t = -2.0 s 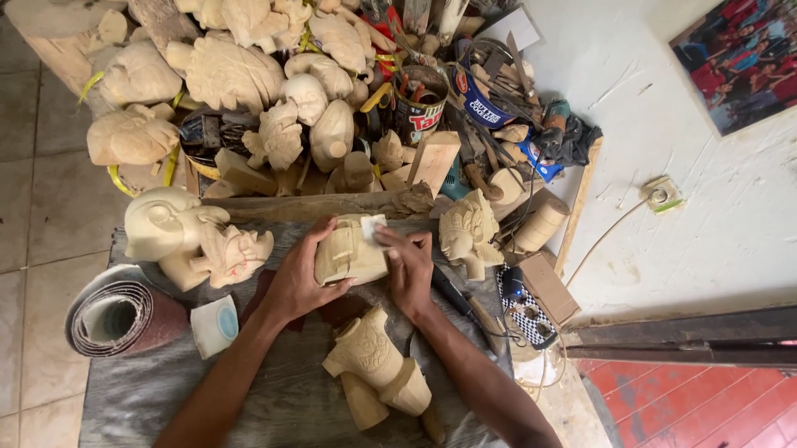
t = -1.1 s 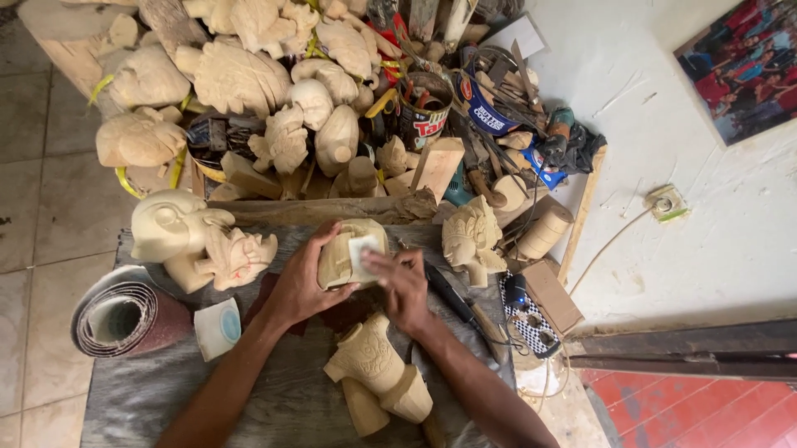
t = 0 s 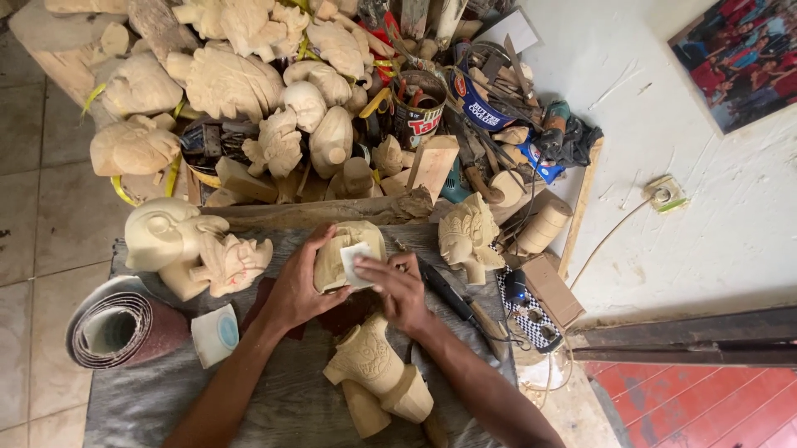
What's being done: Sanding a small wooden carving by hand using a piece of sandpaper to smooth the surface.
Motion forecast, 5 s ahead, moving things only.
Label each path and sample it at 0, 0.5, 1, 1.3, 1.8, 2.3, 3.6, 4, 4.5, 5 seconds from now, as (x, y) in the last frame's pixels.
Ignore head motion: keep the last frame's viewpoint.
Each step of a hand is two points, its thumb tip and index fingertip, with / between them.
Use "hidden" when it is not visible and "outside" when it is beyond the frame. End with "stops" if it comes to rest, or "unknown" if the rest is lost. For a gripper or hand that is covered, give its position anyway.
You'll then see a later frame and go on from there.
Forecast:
small white-backed sandpaper piece: (356, 264) (357, 266) (362, 261) (366, 264) (359, 263) (359, 260) (362, 266) (374, 246) (370, 252) (370, 253)
right hand: (371, 290)/(353, 275) (376, 293)/(354, 277) (375, 284)/(362, 273) (379, 295)/(376, 268) (356, 300)/(355, 269) (361, 281)/(348, 257) (372, 298)/(357, 274) (388, 273)/(374, 254) (383, 283)/(368, 266) (380, 285)/(367, 268)

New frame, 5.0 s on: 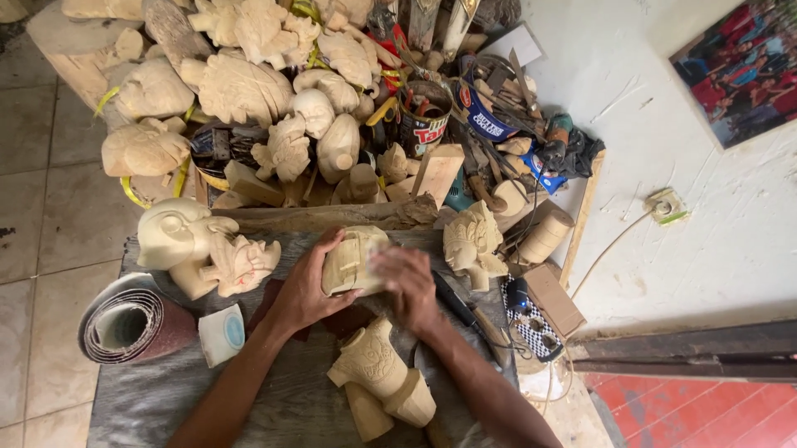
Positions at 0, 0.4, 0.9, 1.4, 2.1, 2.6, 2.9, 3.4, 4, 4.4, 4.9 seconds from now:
small white-backed sandpaper piece: (376, 256) (375, 257) (378, 254) (383, 242) (386, 241) (381, 245) (383, 243) (385, 242) (385, 243) (375, 256) (376, 254)
right hand: (385, 288)/(372, 272) (385, 295)/(372, 278) (388, 286)/(373, 270) (392, 275)/(377, 256) (398, 268)/(383, 248) (393, 273)/(379, 254) (395, 273)/(381, 253) (401, 267)/(383, 246) (393, 282)/(376, 263) stops

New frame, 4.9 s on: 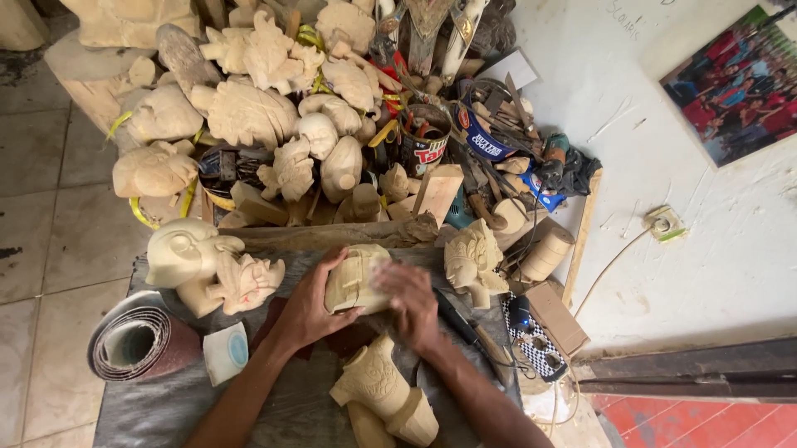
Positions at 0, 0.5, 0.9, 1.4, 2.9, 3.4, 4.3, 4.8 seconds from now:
small white-backed sandpaper piece: (377, 271) (371, 287) (379, 274) (374, 281) (385, 264) (373, 284) (369, 289) (373, 280)
right hand: (392, 304)/(374, 285) (385, 317)/(367, 297) (398, 298)/(380, 278) (388, 311)/(370, 291) (396, 282)/(383, 276) (387, 296)/(370, 291) (392, 299)/(373, 289) (385, 295)/(371, 290)

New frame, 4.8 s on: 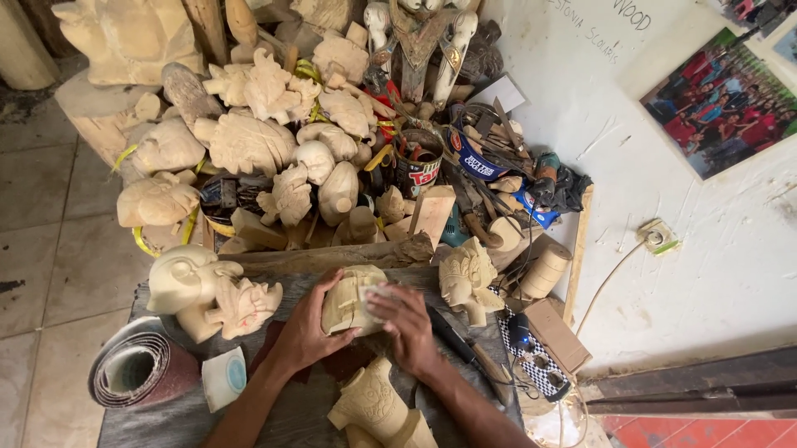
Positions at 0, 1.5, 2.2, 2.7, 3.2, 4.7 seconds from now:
small white-backed sandpaper piece: (370, 300) (379, 294) (390, 281) (381, 294) (380, 289) (383, 282)
left hand: (359, 335)/(339, 277) (351, 341)/(328, 271) (343, 332)/(335, 284) (361, 333)/(349, 286) (372, 322)/(354, 282) (379, 320)/(361, 276)
right hand: (381, 315)/(368, 309) (383, 314)/(373, 294) (409, 304)/(391, 286) (383, 324)/(368, 300) (392, 307)/(378, 284) (398, 298)/(381, 277)

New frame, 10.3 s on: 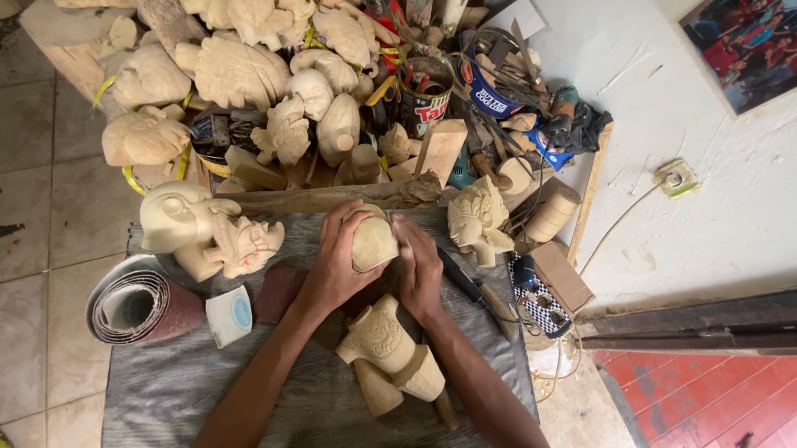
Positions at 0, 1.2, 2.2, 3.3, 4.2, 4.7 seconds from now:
right hand: (406, 250)/(394, 224) (401, 266)/(391, 237) (409, 253)/(396, 224) stops

